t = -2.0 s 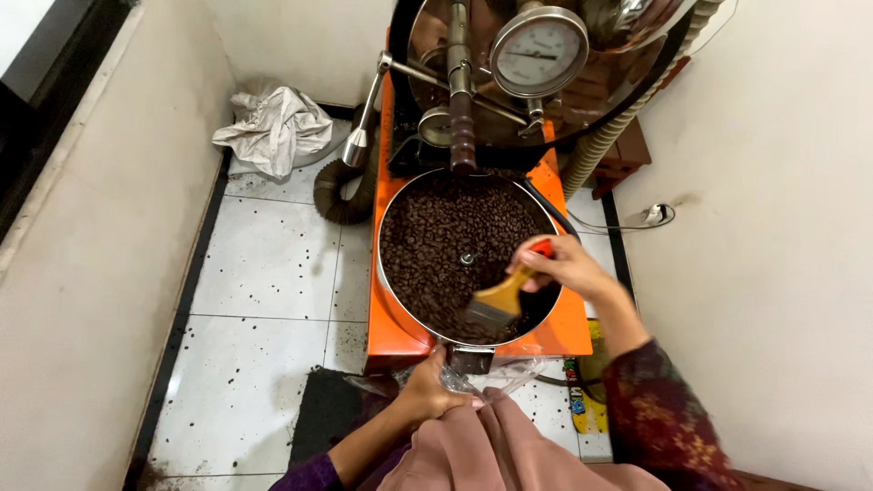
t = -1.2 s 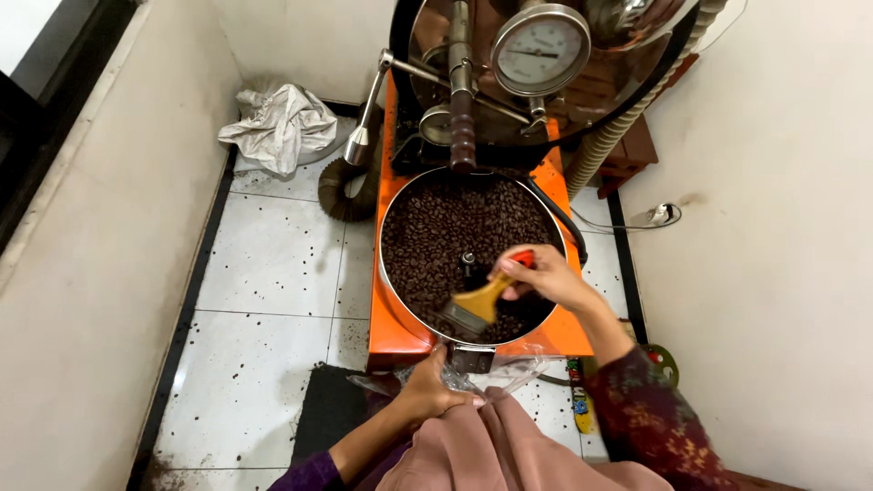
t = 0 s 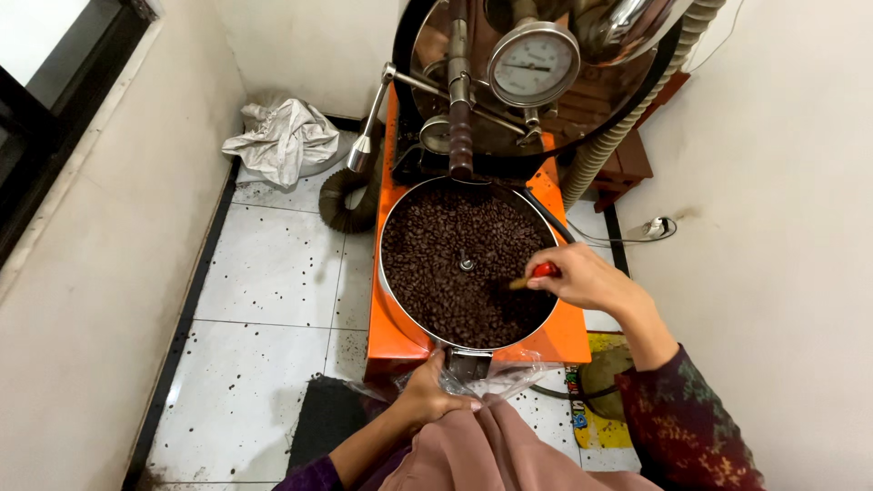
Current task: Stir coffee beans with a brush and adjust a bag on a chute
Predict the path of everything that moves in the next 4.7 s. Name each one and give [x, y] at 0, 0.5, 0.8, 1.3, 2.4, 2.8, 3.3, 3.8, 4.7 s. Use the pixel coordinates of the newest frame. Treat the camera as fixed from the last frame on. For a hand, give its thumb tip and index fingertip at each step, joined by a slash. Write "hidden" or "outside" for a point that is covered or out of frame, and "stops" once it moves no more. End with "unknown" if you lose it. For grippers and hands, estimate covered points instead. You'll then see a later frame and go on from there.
yellow brush with red handle tip: [522, 281] [478, 294] [507, 298] [509, 305] [550, 271] [511, 285] [500, 291] [503, 297] [456, 289]
right hand: [530, 283]/[530, 281] [498, 268]/[493, 270] [511, 272]/[512, 274] [515, 279]/[514, 283] [565, 230]/[570, 260] [521, 257]/[518, 260] [507, 255]/[506, 260] [510, 266]/[509, 274] [454, 261]/[456, 264]

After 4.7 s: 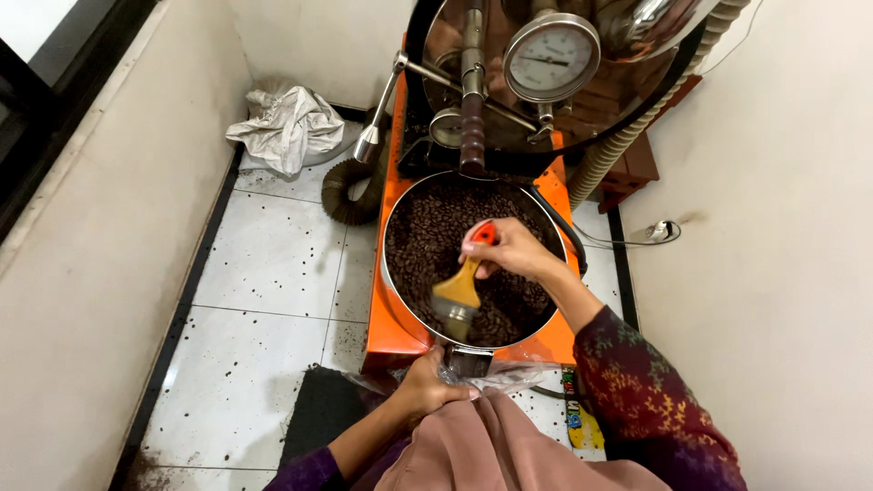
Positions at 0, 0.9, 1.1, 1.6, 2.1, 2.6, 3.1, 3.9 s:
yellow brush with red handle tip: [462, 282] [506, 295] [495, 306] [499, 296] [492, 297] [525, 404] [498, 402] [493, 397]
right hand: [461, 253]/[463, 257] [512, 299]/[514, 300] [485, 306]/[491, 308] [490, 272]/[494, 277] [492, 271]/[497, 274] [501, 395]/[476, 372] [476, 400]/[463, 359] [478, 399]/[467, 370]

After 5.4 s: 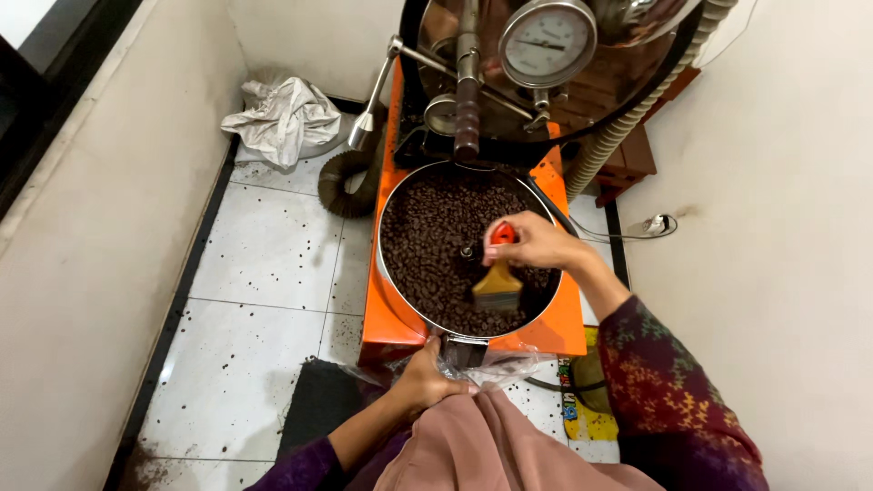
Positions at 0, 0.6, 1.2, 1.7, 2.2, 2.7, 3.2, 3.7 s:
yellow brush with red handle tip: [498, 277] [465, 280] [458, 273] [522, 247] [492, 288] [481, 289] [552, 341] [532, 390]
left hand: [477, 389]/[457, 336] [476, 387]/[458, 338] [475, 387]/[460, 340] [476, 385]/[459, 334] [475, 385]/[462, 337] [473, 382]/[464, 340] [464, 377]/[462, 346] [453, 372]/[457, 350]
right hand: [485, 252]/[489, 254] [463, 252]/[463, 253] [458, 240]/[459, 242] [516, 262]/[524, 257] [473, 287]/[477, 286] [470, 271]/[475, 271] [524, 348]/[522, 352] [522, 389]/[516, 394]

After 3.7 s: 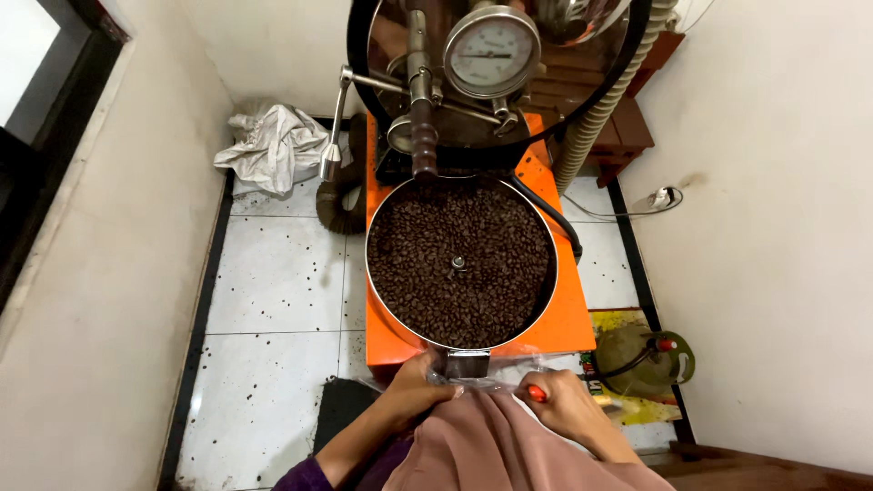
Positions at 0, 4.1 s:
yellow brush with red handle tip: [542, 396] [589, 422]
right hand: [532, 395]/[526, 401] [544, 420]/[563, 433]

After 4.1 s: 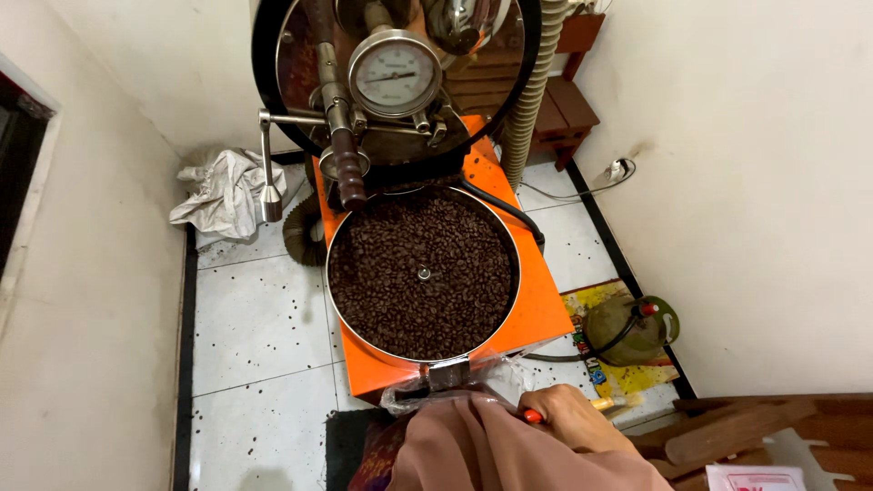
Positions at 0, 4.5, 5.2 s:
yellow brush with red handle tip: [566, 411] [547, 402] [539, 402]
right hand: [523, 418]/[543, 426] [511, 409]/[520, 414] [507, 404]/[506, 413]

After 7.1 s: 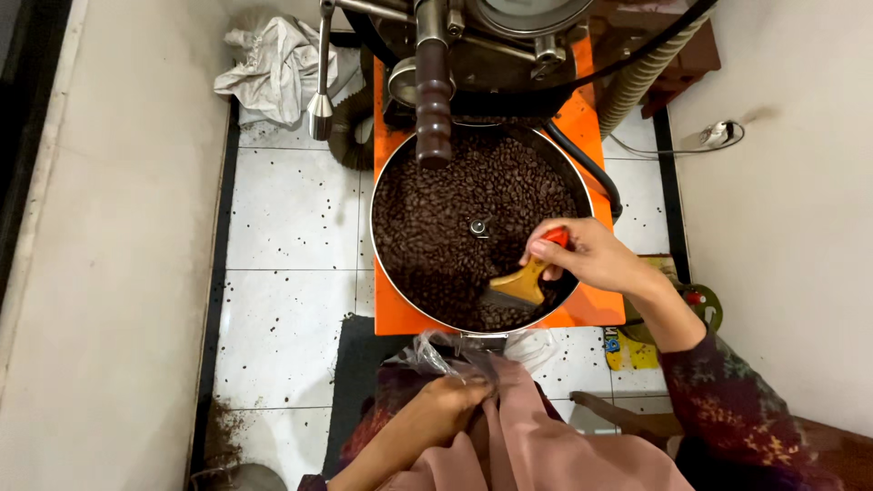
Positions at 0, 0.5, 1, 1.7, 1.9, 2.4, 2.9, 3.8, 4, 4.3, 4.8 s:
yellow brush with red handle tip: [524, 277] [508, 285] [553, 278] [492, 285] [513, 246] [574, 184] [554, 256] [494, 272] [521, 260] [561, 243] [583, 335]
left hand: [475, 397]/[494, 396] [469, 396]/[498, 391] [486, 391]/[474, 412] [482, 396]/[486, 407] [481, 395]/[476, 407] [489, 387]/[480, 401] [496, 381]/[486, 394] [492, 382]/[504, 385] [490, 384]/[499, 390] [486, 381]/[485, 388] [480, 391]/[505, 380]
right hand: [525, 243]/[518, 255] [514, 252]/[506, 263] [557, 289]/[552, 278] [492, 241]/[490, 250] [534, 216]/[529, 221] [559, 172]/[572, 174] [559, 201]/[558, 224] [495, 230]/[492, 239] [533, 235]/[526, 242] [630, 223]/[608, 230] [553, 329]/[559, 326]

